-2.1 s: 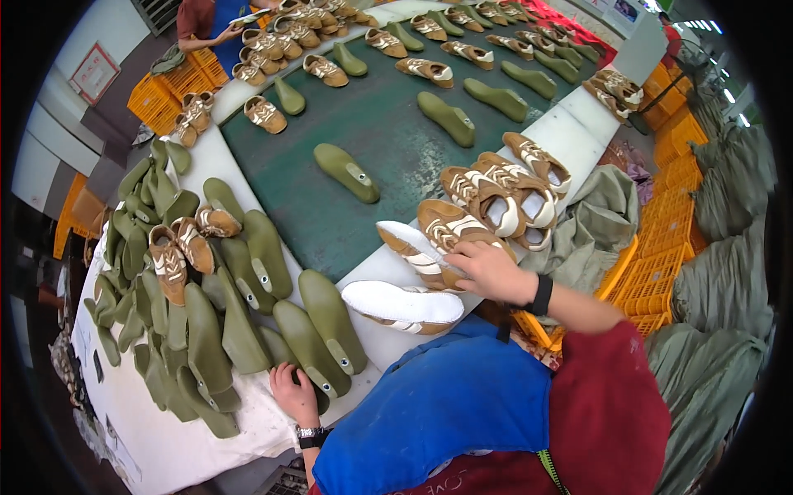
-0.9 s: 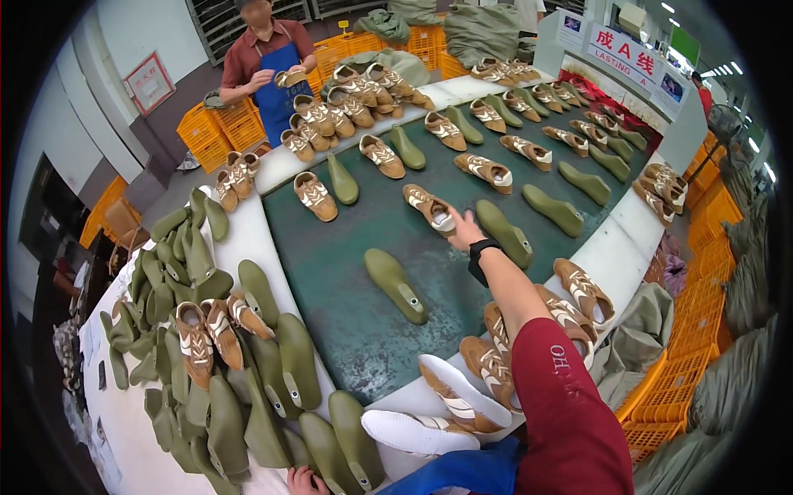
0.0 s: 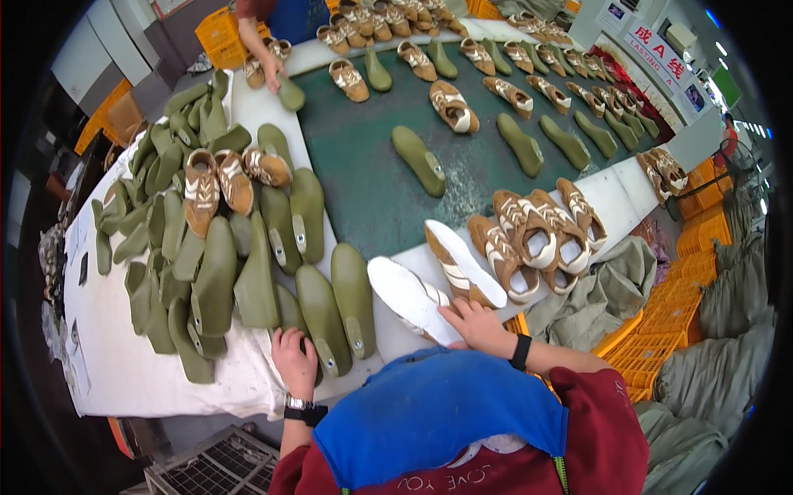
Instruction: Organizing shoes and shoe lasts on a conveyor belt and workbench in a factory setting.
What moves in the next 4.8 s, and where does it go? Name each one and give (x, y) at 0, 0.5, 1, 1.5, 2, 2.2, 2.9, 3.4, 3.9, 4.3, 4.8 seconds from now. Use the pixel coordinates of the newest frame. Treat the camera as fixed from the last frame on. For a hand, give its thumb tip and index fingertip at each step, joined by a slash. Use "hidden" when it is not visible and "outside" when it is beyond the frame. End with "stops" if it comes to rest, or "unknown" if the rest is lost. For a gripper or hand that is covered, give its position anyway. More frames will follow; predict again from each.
brown sneaker with white stripes: (415, 301) (423, 300) (506, 75) (383, 131) (395, 123) stops
green shoe last: (307, 214) (307, 214) (307, 214) (307, 214) (307, 214) (308, 210) (364, 185) (383, 180) stops
brown sneaker with white stripes: (266, 166) (266, 166) (266, 166) (266, 166) (266, 166) (266, 166) (266, 166) (269, 167) (334, 157) (339, 191) (327, 147)
right hand: (451, 346)/(441, 307) (467, 336)/(459, 323) (525, 97)/(521, 88) (390, 153)/(389, 150) (308, 209)/(310, 193) (300, 236)/(302, 223) (384, 214)/(373, 208) (278, 179)/(288, 174) (343, 110)/(347, 105) (361, 238)/(341, 207) (342, 179)/(327, 170)

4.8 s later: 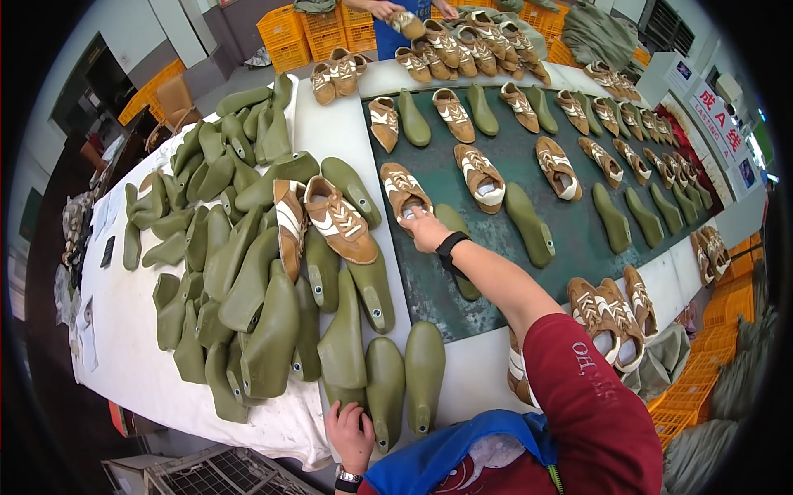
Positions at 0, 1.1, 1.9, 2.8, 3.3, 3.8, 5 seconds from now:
brown sneaker with white stripes: (405, 196) (442, 209) stops
brown sneaker with white stripes: (339, 220) (339, 220) (327, 209) (363, 270) (541, 351) (525, 351) (554, 381)
brown sneaker with white stripes: (290, 228) (290, 228) (290, 228) (290, 228) (290, 228) (279, 199) (484, 397)
green shoe last: (346, 395) (353, 407) (376, 410) stops
left hand: (362, 417)/(360, 411) (362, 412)/(331, 390) (378, 246)/(367, 209) (316, 307)/(312, 283) (390, 316)/(391, 262) (301, 213)/(269, 189) (466, 372)/(477, 366)
right hand: (419, 236)/(402, 221) (427, 416)/(423, 396) (430, 419)/(424, 389) (450, 379)/(453, 341) (565, 387)/(565, 363) (513, 381)/(528, 347) (571, 390)/(576, 371)

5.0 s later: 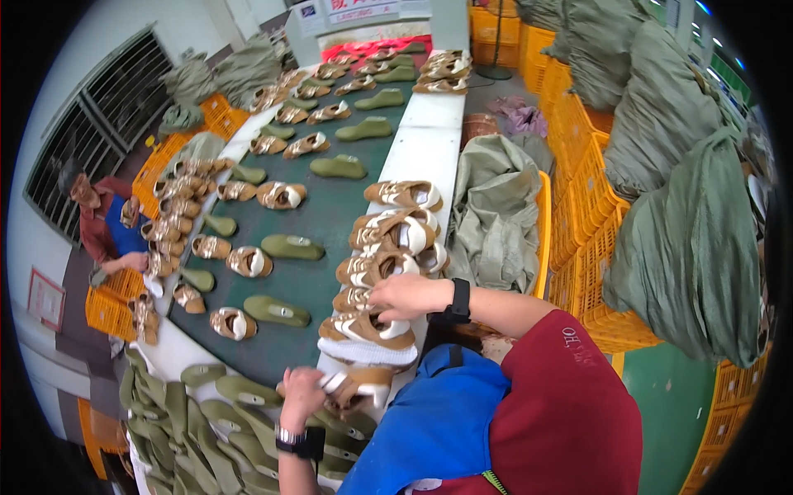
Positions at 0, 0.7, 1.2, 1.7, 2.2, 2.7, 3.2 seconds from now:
green shoe last: (248, 391) (248, 391) (248, 391) (248, 391) (248, 391) (264, 349) (262, 365)
left hand: (319, 389)/(324, 378) (297, 490)/(280, 488) outside outside outside outside outside
right hand: (388, 318)/(376, 304) (367, 372)/(351, 366) (243, 306)/(231, 301) (197, 218)/(191, 214) (261, 394)/(246, 376) (291, 349)/(276, 347) (287, 376)/(274, 371)

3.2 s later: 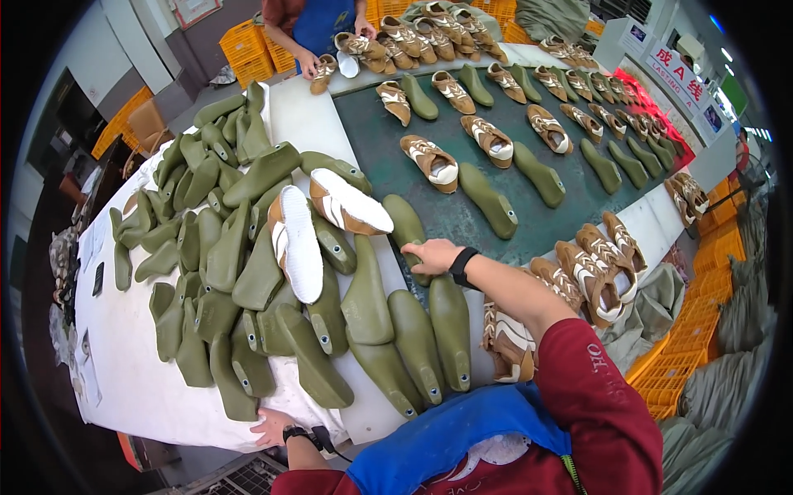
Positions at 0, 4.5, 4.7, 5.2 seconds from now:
brown sneaker with white stripes: hidden (439, 161) (390, 188) (383, 177)
green shoe last: (406, 235) (438, 227) stops
right hand: (417, 267)/(407, 251) (446, 188)/(445, 165) (411, 208)/(410, 192) (406, 204)/(399, 195)

